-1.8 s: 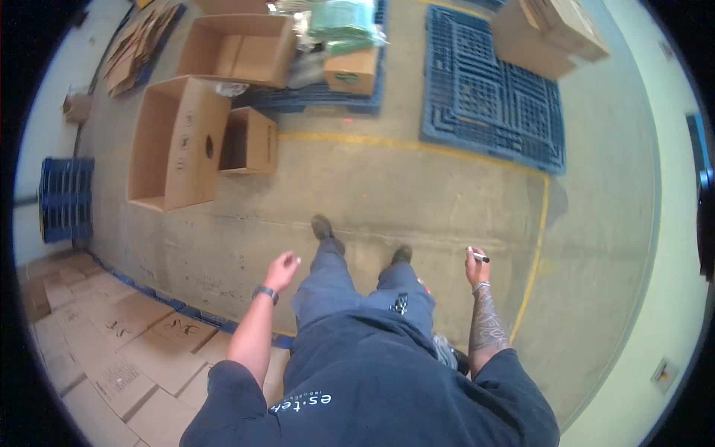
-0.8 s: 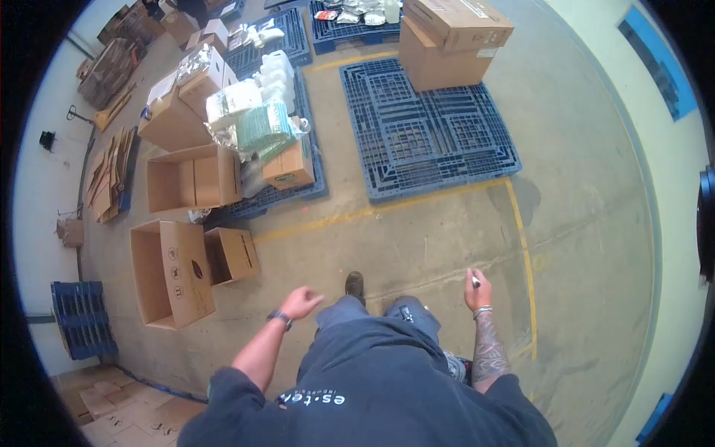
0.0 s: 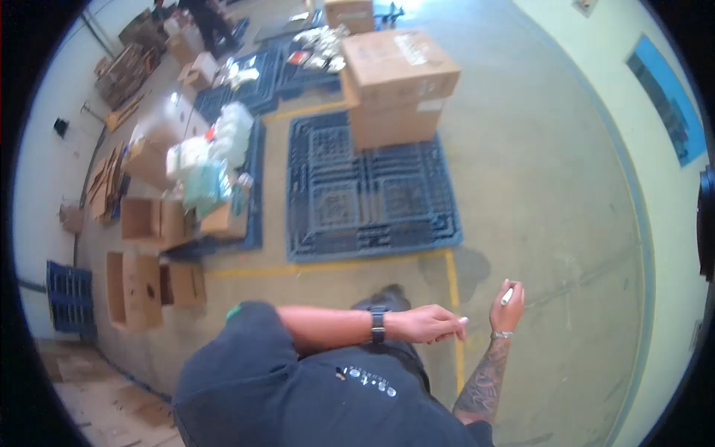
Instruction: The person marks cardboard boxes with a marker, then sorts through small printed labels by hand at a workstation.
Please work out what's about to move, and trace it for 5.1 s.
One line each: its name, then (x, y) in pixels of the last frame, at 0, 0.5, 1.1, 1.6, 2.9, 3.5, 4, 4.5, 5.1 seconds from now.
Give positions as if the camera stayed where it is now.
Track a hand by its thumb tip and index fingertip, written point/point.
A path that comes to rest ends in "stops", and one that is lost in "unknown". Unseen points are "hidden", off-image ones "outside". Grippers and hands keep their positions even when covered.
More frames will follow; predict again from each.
white marker pen: (507, 296) (595, 159) (592, 76) (556, 33) hidden hidden hidden outside outside
black marker cap: (487, 235) (573, 131) (580, 63) (549, 25) hidden hidden hidden outside outside
left hand: (464, 327)/(448, 347) (569, 122)/(573, 128) (578, 58)/(578, 61) (551, 26)/(555, 32) outside outside outside outside outside
right hand: (507, 283)/(506, 288) (589, 155)/(592, 147) (588, 72)/(588, 66) (557, 39)/(559, 34) outside outside outside outside outside

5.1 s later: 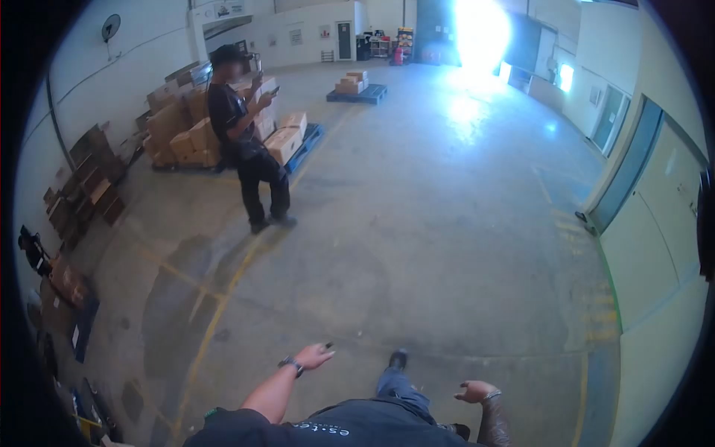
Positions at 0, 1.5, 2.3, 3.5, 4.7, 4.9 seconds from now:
white marker pen: (325, 346) (379, 177) hidden hidden hidden hidden
left hand: (331, 357)/(321, 358) (383, 175)/(378, 180) (397, 115)/(395, 125) (391, 92)/(387, 97) (387, 84)/(385, 89) (389, 70)/(387, 74)
right hand: (456, 396)/(464, 384) (462, 127)/(464, 129) (450, 118)/(452, 120) (427, 88)/(428, 90) (416, 82)/(417, 83) (414, 81)/(415, 83)

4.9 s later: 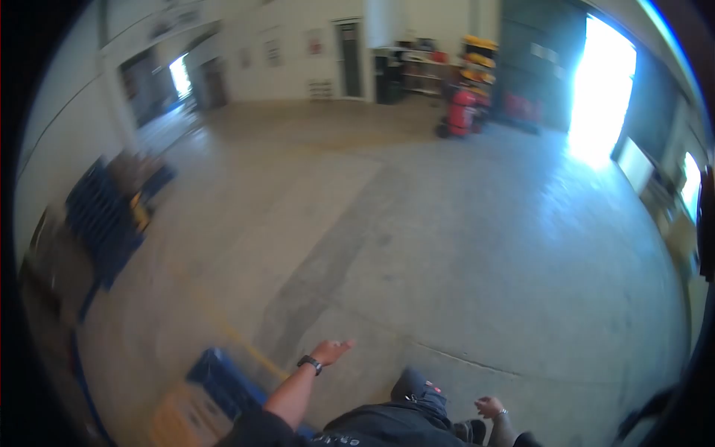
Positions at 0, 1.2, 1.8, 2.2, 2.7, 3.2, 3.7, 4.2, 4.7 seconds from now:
left hand: (352, 345)/(339, 355) (417, 90)/(421, 91) (406, 70)/(410, 73) (408, 61)/(412, 63) (409, 56)/(410, 57) (408, 48)/(409, 50) (413, 47)/(414, 49) (411, 48)/(413, 49) (417, 50)/(416, 51)
right hand: (475, 402)/(476, 404) (463, 209)/(465, 214) (443, 132)/(446, 136) (444, 140)/(445, 142) (434, 97)/(436, 100) (441, 105)/(442, 106) (438, 83)/(439, 85) (436, 86)/(436, 87) (428, 64)/(429, 65)

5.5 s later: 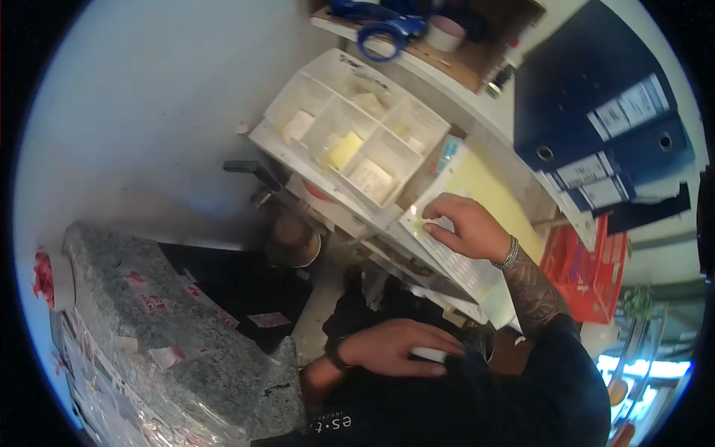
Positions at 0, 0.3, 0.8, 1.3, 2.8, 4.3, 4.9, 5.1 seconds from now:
white marker pen: (433, 355) (428, 347) (405, 323) (384, 317) (382, 315) (378, 311) stops
black marker cap: (454, 360) (449, 351) (425, 323) (404, 316) (402, 314) (398, 308) stops
left hand: (441, 366)/(452, 345) (428, 363)/(429, 350) (404, 347)/(412, 331) (383, 340)/(386, 324) (381, 338)/(388, 319) (380, 332)/(381, 318) stops
right hand: (431, 229)/(433, 219) (341, 122)/(345, 111) (303, 72)/(309, 69) (339, 105)/(350, 102) (291, 136)/(301, 122) (299, 137)/(303, 125) (304, 113)/(305, 116) (302, 112)/(304, 115)

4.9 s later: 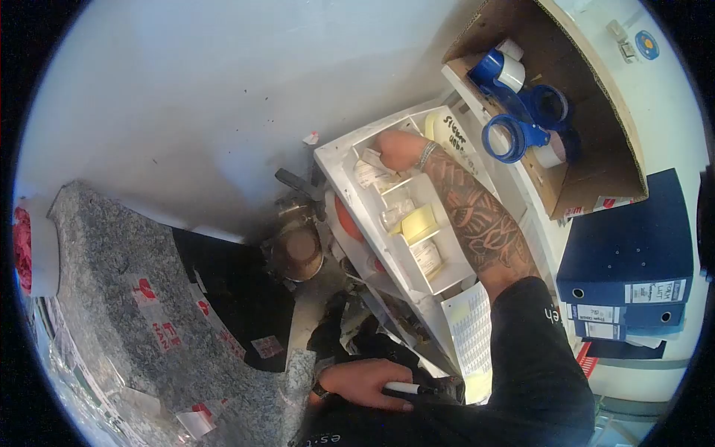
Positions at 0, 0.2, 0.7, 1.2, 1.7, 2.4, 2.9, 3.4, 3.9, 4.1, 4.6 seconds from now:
bunch of white printed labels: (373, 160) (375, 159) (375, 160) (376, 164) (385, 159) (418, 139) (418, 141) (432, 115) (369, 170) stops
right hand: (386, 157)/(383, 159) (386, 156)/(384, 158) (386, 157)/(388, 159) (383, 156)/(386, 158) (395, 148)/(394, 153) (430, 130)/(420, 137) (429, 134)/(419, 140) (447, 116)/(447, 118) (382, 168)/(376, 162) (383, 169)/(380, 163) (388, 182)/(384, 165)

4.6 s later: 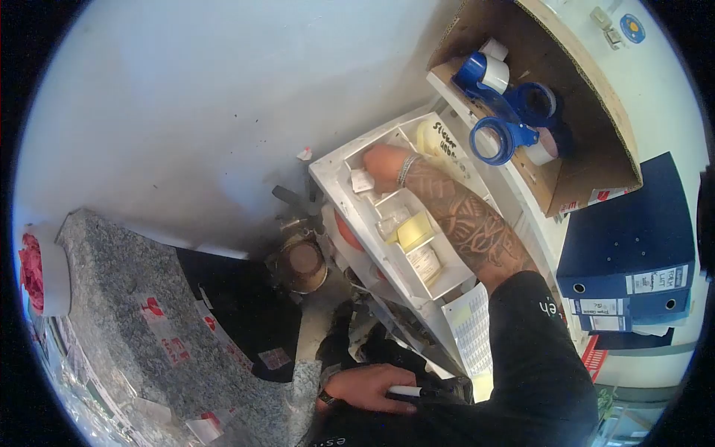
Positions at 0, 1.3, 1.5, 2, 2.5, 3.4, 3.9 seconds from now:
white marker pen: (409, 391) (437, 342) (436, 340) (434, 354) (437, 355) (437, 355) (426, 352)
black marker cap: (428, 392) (434, 321) (433, 320) (428, 332) (433, 334) (434, 334) (422, 333)
bunch of white printed labels: (362, 180) (474, 345) (490, 339) (492, 344) (488, 350) (492, 350) (489, 344)
left hand: (411, 411)/(410, 395) (479, 340)/(477, 332) (466, 349)/(467, 341) (473, 351)/(472, 340) (476, 357)/(474, 345) (471, 356)/(472, 349) (454, 352)/(464, 345)
right hand: (383, 192)/(377, 175) (477, 370)/(486, 339) (494, 356)/(491, 343) (515, 354)/(497, 342) (502, 363)/(487, 354) (510, 363)/(493, 350) (504, 357)/(493, 344)

